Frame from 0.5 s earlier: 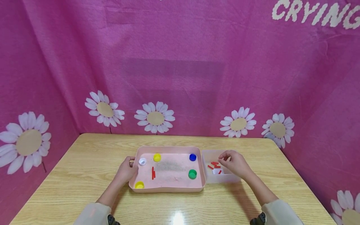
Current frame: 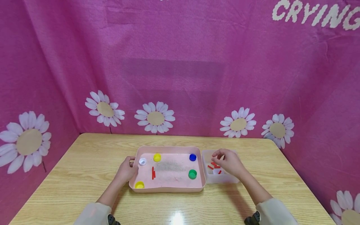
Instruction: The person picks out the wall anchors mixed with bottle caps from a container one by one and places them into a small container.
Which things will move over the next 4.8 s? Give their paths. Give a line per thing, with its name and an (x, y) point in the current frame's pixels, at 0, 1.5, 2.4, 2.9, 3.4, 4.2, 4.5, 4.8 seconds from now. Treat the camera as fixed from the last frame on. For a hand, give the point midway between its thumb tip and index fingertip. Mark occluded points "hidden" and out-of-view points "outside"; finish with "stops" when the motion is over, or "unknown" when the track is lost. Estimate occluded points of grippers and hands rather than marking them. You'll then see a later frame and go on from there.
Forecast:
right hand: (213, 156) (183, 159) (168, 166) (161, 170) (157, 173) (158, 173) (160, 171) (162, 168)

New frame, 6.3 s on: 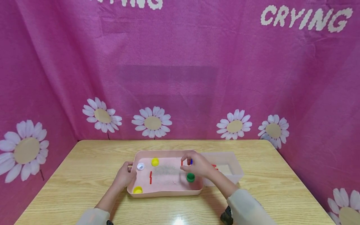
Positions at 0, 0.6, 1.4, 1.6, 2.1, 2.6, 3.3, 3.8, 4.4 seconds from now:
red wall anchor: (182, 163) (192, 160) (210, 161) (213, 163) (215, 165) (212, 172) stops
right hand: (184, 163) (192, 159) (211, 160) (213, 162) (216, 164) (217, 163) (210, 159) (200, 158) (186, 160)

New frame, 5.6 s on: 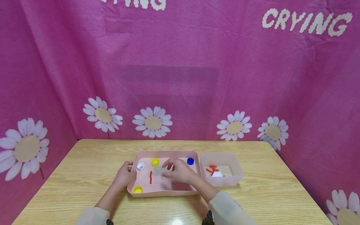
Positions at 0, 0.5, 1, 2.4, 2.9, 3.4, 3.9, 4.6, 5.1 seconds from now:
red wall anchor: (151, 181) (151, 181) (151, 181) (151, 179) (152, 179) (156, 176) (164, 170) (181, 163) (193, 159)
right hand: (166, 169) (158, 175) (156, 177) (154, 179) (155, 179) (159, 175) (167, 170) (183, 162) (194, 158)

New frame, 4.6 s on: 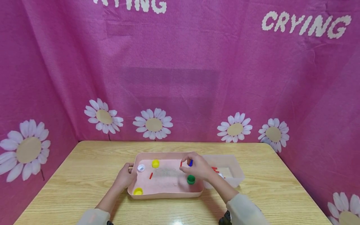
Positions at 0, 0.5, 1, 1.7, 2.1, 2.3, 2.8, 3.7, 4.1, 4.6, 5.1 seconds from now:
red wall anchor: (181, 164) (193, 160) (208, 160) (217, 166) (215, 169) stops
right hand: (184, 164) (194, 159) (209, 159) (218, 165) (218, 165) (217, 162) (208, 159) (185, 161) (176, 164) (169, 168) (162, 172)

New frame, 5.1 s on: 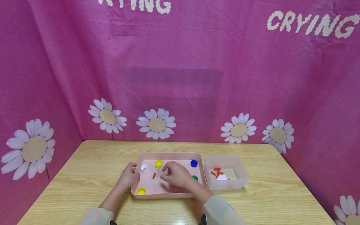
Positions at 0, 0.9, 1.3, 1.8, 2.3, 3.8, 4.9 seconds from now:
red wall anchor: (154, 176) (154, 176) (154, 176) (155, 174) (158, 172) (182, 168) (214, 165)
right hand: (165, 172) (158, 173) (157, 175) (157, 175) (160, 172) (184, 167) (215, 165)

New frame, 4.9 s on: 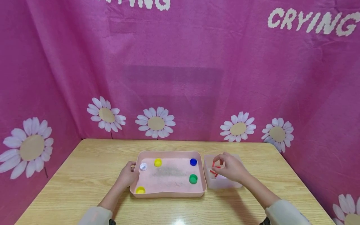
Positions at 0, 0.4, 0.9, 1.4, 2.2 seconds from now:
red wall anchor: (213, 164) (224, 166) (226, 167) (225, 172) (231, 175)
right hand: (214, 164) (224, 165) (226, 166) (228, 165) (227, 158)

